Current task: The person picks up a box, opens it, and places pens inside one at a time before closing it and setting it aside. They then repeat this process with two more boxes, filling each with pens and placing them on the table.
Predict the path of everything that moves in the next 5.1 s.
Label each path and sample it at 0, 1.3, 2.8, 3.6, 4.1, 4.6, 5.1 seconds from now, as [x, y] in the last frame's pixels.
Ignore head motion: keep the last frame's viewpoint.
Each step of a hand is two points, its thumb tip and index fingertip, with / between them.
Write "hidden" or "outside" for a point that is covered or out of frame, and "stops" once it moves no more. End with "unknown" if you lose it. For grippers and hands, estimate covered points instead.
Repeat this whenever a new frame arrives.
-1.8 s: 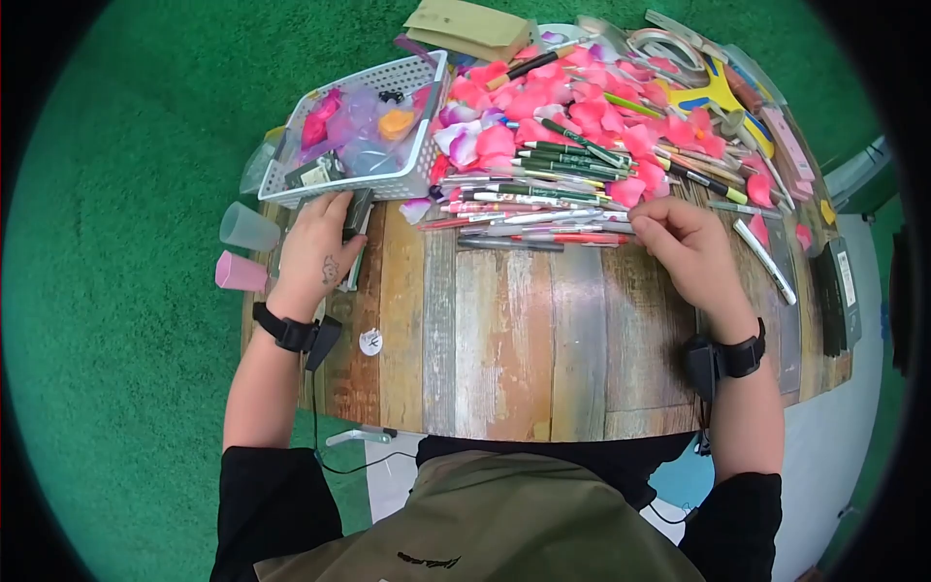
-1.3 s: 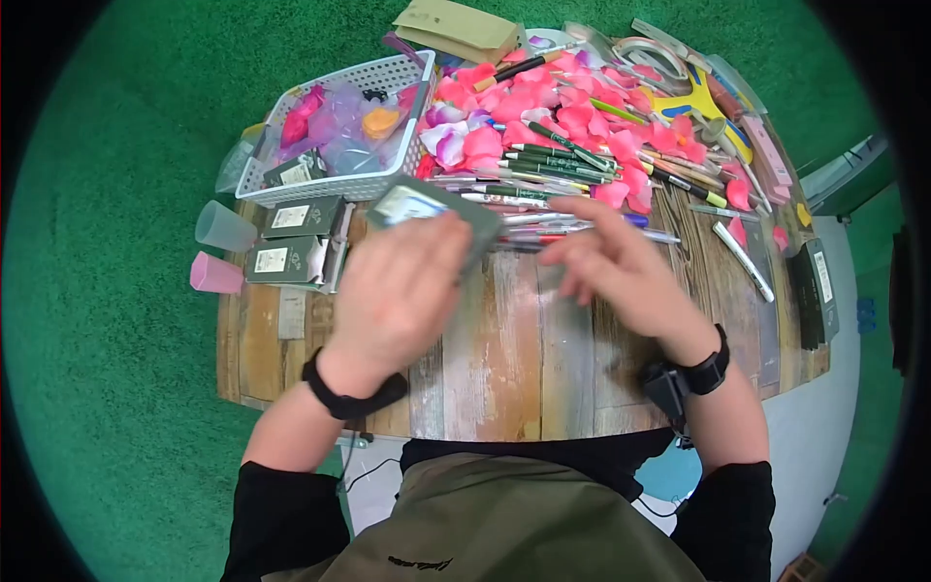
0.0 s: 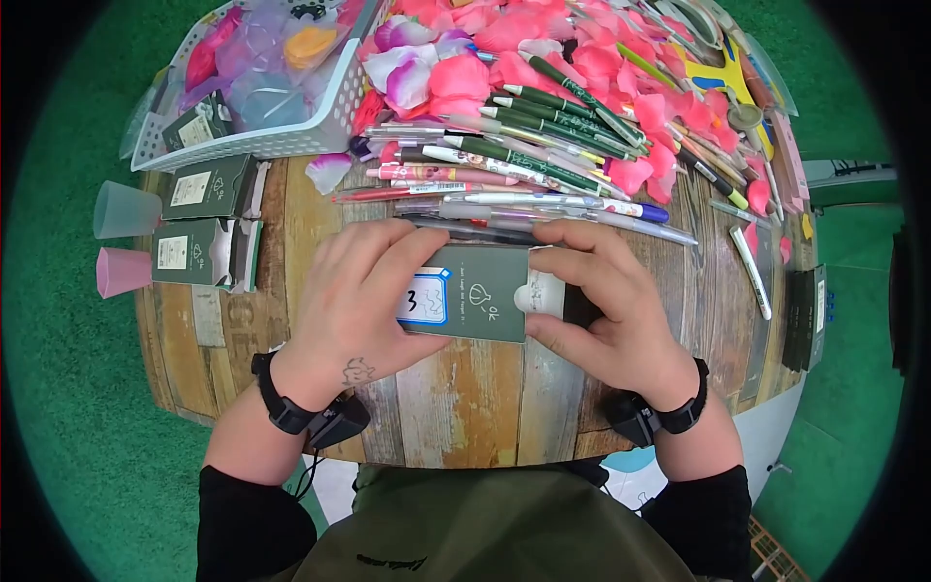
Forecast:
dark green box with blue number 3 sticker: [468, 292] [457, 274] [459, 276] [467, 282] stops
translucent gray-blue pen: [626, 223] [618, 220] [567, 307] hidden hidden hidden hidden
clear pale pink pen with white grip: hidden hidden [564, 253] [566, 254] [567, 261] [594, 179] [608, 253]
right hand: [533, 321]/[532, 261] [648, 248]/[658, 221] [626, 318]/[591, 283] [579, 266]/[587, 242] [581, 275]/[584, 250] [695, 200]/[680, 192] [692, 212]/[685, 211]

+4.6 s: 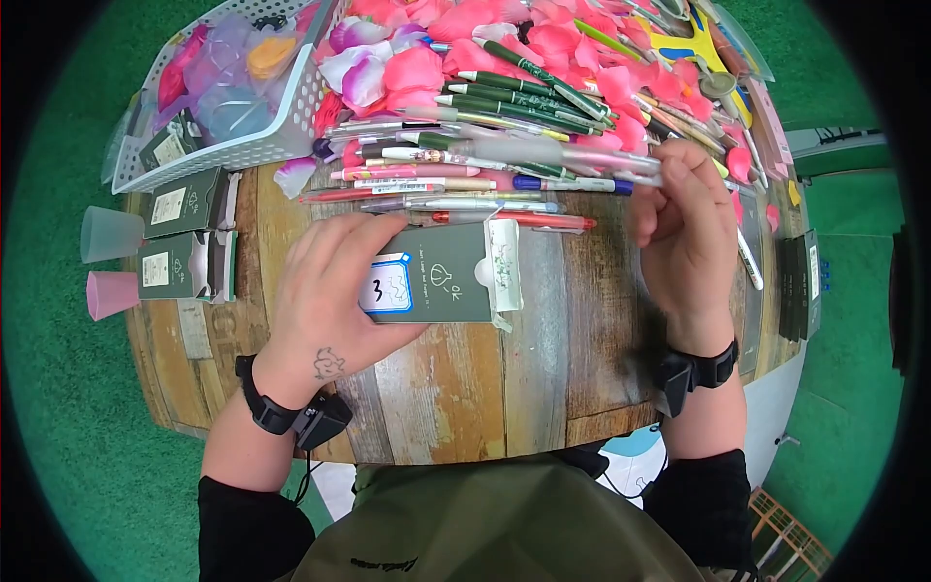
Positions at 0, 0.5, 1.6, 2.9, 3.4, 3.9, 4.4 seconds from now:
clear pale pink pen with white grip: [553, 154] [575, 229] [496, 277] stops
red pen with frosted grip: [521, 220] [521, 220] [521, 220] [528, 229] [570, 208] [547, 229] [569, 220]
right hand: [663, 165]/[647, 159] [662, 179]/[655, 178] [526, 290]/[524, 280] [569, 247]/[570, 225] [606, 209]/[605, 189] [605, 226]/[592, 200] [624, 205]/[619, 193]

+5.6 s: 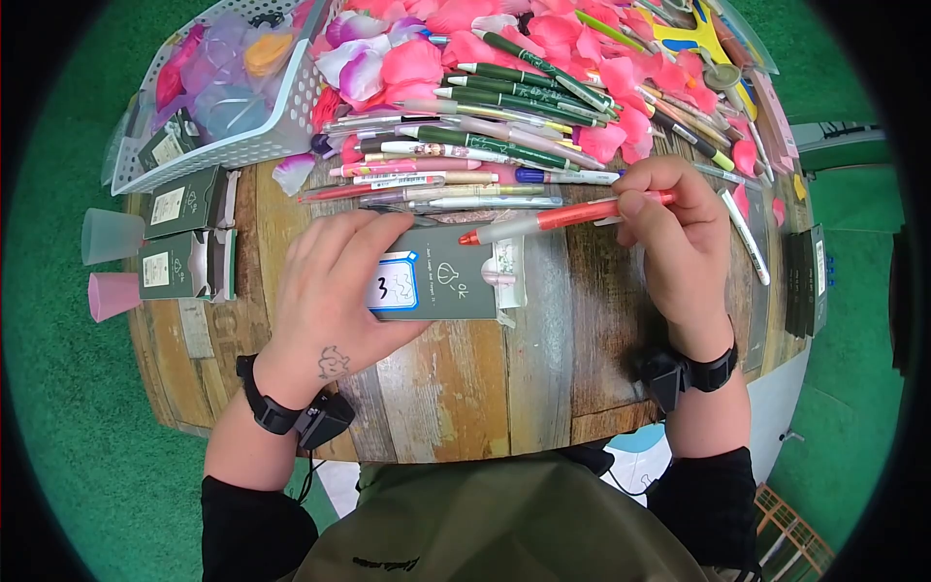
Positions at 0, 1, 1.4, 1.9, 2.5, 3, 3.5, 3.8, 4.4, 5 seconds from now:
dark green box with blue number 3 sticker: [439, 272] [439, 273] [437, 268] [434, 266] [446, 300] [444, 299] [431, 273] [434, 274] [440, 280] [442, 283]
red pen with frosted grip: [567, 215] [548, 228] [579, 216] [538, 247] [514, 289] [499, 297] [482, 268] [485, 270] [493, 278] [494, 282]
white pen with blue ends: [579, 176] [579, 176] [579, 176] [579, 176] [579, 176] [578, 176] [594, 204] [586, 238] [549, 239] [524, 245]
left hand: [418, 303]/[406, 219] [418, 304]/[405, 218] [420, 302]/[405, 216] [419, 304]/[399, 212] [431, 326]/[423, 234] [429, 325]/[419, 233] [417, 307]/[396, 217] [425, 310]/[407, 217] [423, 313]/[415, 223] unknown
right hand: [622, 201]/[615, 193] [604, 216]/[601, 211] [643, 197]/[636, 198] [563, 253]/[556, 230] [533, 312]/[522, 296] [600, 211]/[595, 183] [621, 238]/[613, 222] [617, 240]/[611, 223] [597, 256]/[583, 208] [554, 260]/[547, 240]

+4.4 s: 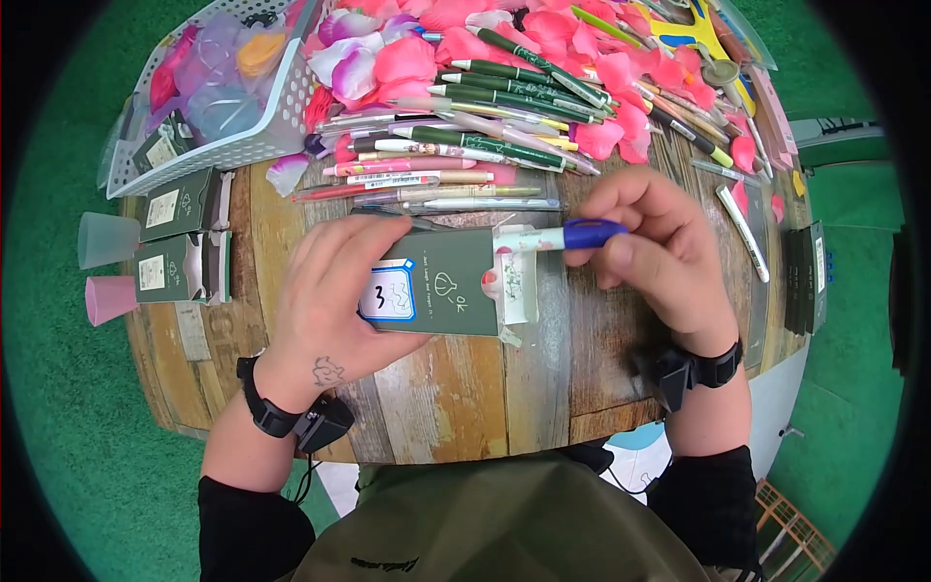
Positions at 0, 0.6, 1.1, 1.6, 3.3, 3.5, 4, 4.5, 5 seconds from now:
white pen with blue ends: [545, 239] [519, 244] [511, 260] [509, 257] [513, 263] stops
slim white and silver pen: [479, 204] [479, 204] [479, 204] [480, 205] [493, 226] stops
right hand: [595, 256]/[580, 207] [551, 259]/[543, 239] [557, 221]/[548, 200] [554, 235]/[547, 201] [547, 252]/[542, 225] [546, 259]/[544, 231] stops

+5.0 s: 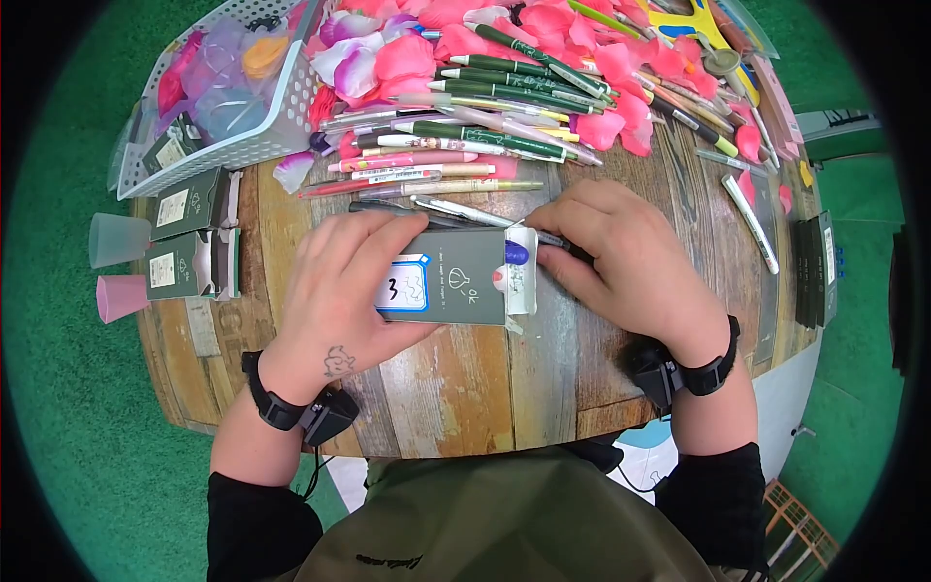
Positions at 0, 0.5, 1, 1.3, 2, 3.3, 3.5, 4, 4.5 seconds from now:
dark green box with blue number 3 sticker: [448, 276] [449, 277] [447, 273] [432, 269] [417, 256] [476, 336] [445, 315] [416, 312] [385, 296]
red pen with frosted grip: [498, 275] [498, 275] [496, 277] [481, 269] [430, 256] [521, 351] [506, 321] hidden hidden
white pen with blue ends: [516, 253] [515, 252] [514, 252] [499, 239] [435, 235] hidden hidden hidden hidden
slim white and silver pen: [493, 220] [494, 220] [492, 220] [536, 206] [599, 149] hidden hidden hidden hidden
left hand: [428, 310]/[419, 220] [426, 308]/[418, 221] [428, 309]/[418, 218] [429, 308]/[395, 206] [414, 289]/[364, 200] [450, 352]/[446, 257] [446, 340]/[426, 240] [433, 336]/[425, 245] [432, 333]/[411, 237]
right hand: [551, 254]/[547, 226] [552, 253]/[547, 226] [552, 251]/[549, 224] [570, 216]/[570, 200] [701, 144]/[671, 126] [532, 311]/[505, 238] [538, 369]/[506, 236] [504, 393]/[471, 234] [528, 313]/[492, 203]

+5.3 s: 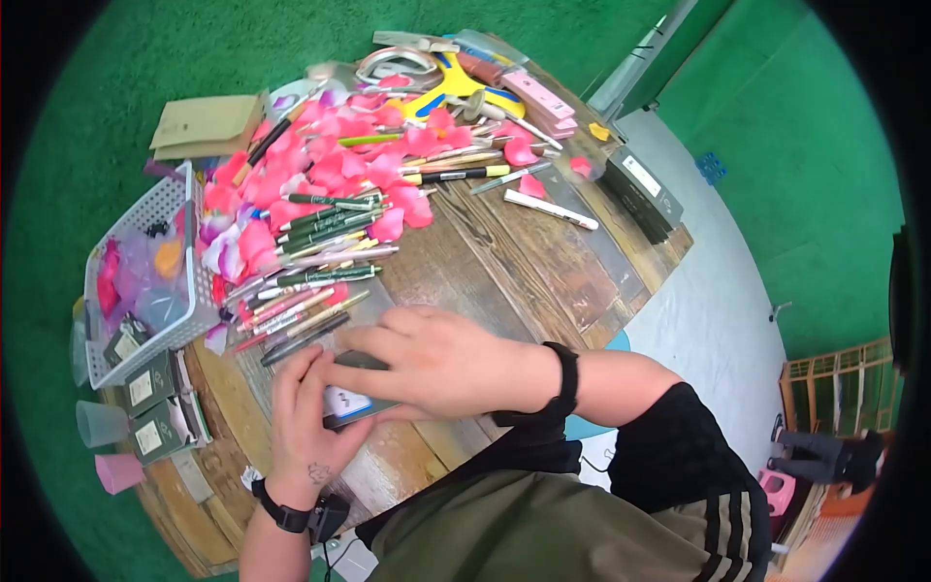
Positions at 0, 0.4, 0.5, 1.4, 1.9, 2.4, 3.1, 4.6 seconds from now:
dark green box with blue number 3 sticker: [356, 390] [652, 146] [648, 167] [640, 174] stops
dark green box with white label: [159, 432] [159, 432] [159, 432] [159, 432] [166, 428] [163, 429] [209, 404] [253, 385]
left hand: [369, 414]/[326, 353] [344, 408]/[312, 356] [348, 408]/[318, 360] [152, 436]/[133, 407] [177, 470]/[145, 419] [169, 464]/[137, 414] [206, 421]/[164, 383] [262, 395]/[213, 359]
right hand: [399, 414]/[344, 365] [651, 184]/[669, 152] [654, 198]/[666, 169] [398, 268]/[386, 268] [397, 299]/[384, 298] [396, 305]/[383, 301] [342, 345]/[327, 324] [329, 325]/[325, 305]

